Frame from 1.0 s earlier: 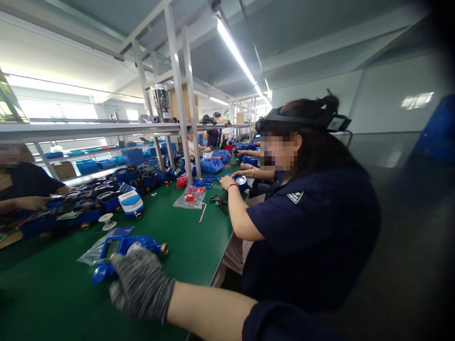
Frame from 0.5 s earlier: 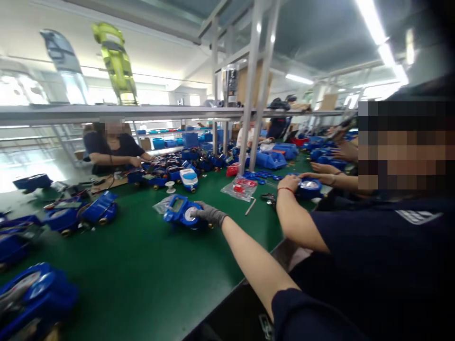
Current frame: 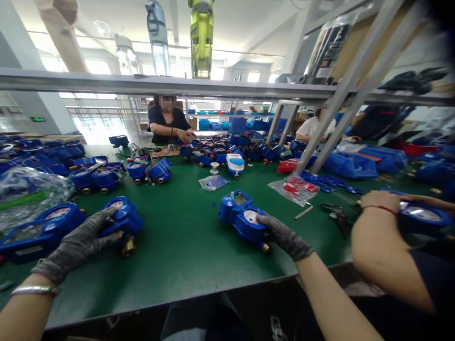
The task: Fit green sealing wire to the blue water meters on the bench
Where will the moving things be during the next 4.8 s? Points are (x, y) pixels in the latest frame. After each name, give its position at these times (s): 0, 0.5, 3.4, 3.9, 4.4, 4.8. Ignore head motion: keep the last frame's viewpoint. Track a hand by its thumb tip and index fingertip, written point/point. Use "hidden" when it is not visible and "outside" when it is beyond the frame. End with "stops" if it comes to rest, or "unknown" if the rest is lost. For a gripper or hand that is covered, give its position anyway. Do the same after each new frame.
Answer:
blue water meter: (224, 213) (209, 239) hidden (207, 239) stops
blue water meter: (119, 222) (125, 220) hidden (132, 216) stops
left hand: (120, 229)/(117, 206) (129, 224)/(125, 203) unknown

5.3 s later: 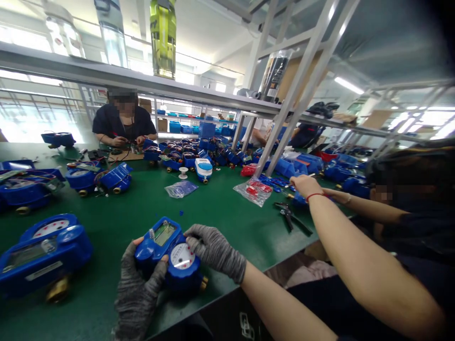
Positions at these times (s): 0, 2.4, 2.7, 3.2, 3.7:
right hand: (187, 241)/(183, 240) (184, 218)/(186, 216) (186, 219)/(187, 216) (186, 221)/(186, 218) (189, 217)/(188, 217)

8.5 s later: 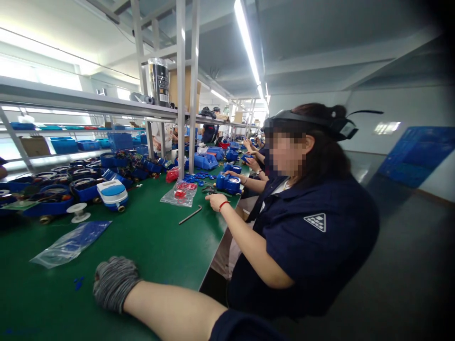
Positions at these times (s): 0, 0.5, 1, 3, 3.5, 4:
right hand: (91, 288)/(99, 279) (94, 287)/(101, 280) (93, 313)/(89, 316) (159, 216)/(149, 221) outside (93, 312)/(86, 304)

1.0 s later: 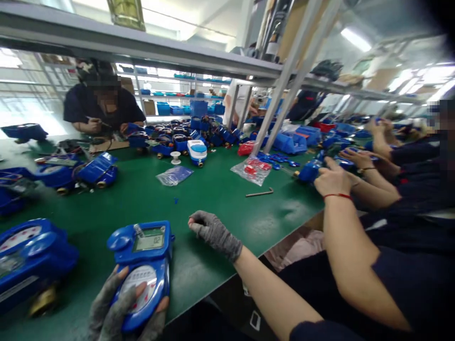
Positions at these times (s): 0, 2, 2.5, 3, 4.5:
right hand: (191, 223)/(188, 223) (240, 181)/(232, 181) (190, 257)/(183, 239) (186, 222)/(183, 215) (177, 218)/(176, 219)

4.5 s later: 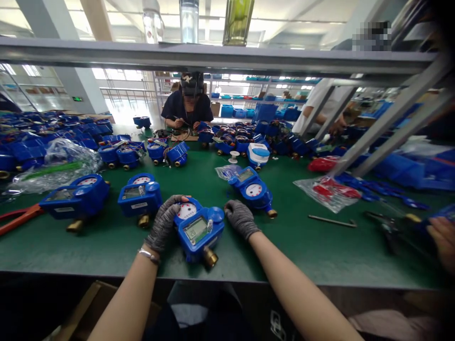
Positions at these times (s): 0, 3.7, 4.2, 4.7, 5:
blue water meter: (198, 230) (167, 190) (167, 190) (187, 187) (179, 187)
blue water meter: (251, 190) hidden (252, 216) (225, 228) (225, 227)

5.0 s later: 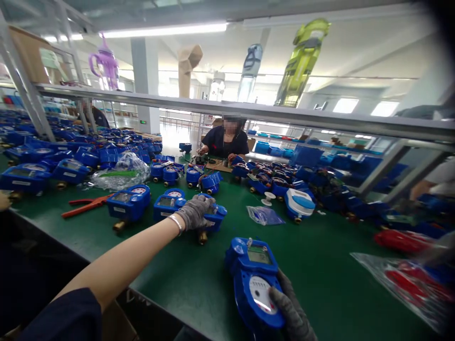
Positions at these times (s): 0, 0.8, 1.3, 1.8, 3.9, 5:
blue water meter: (255, 281) (246, 273) (248, 261) (251, 265) (237, 283) (237, 287)
left hand: (213, 224)/(215, 202) (224, 236)/(227, 212) (254, 305)/(271, 298) (258, 310)/(273, 309) (224, 278)/(215, 250) (219, 279)/(213, 253)
right hand: (275, 279)/(274, 265) (264, 276)/(260, 259) (264, 241)/(263, 236) (279, 262)/(276, 262) (249, 263)/(241, 255) outside

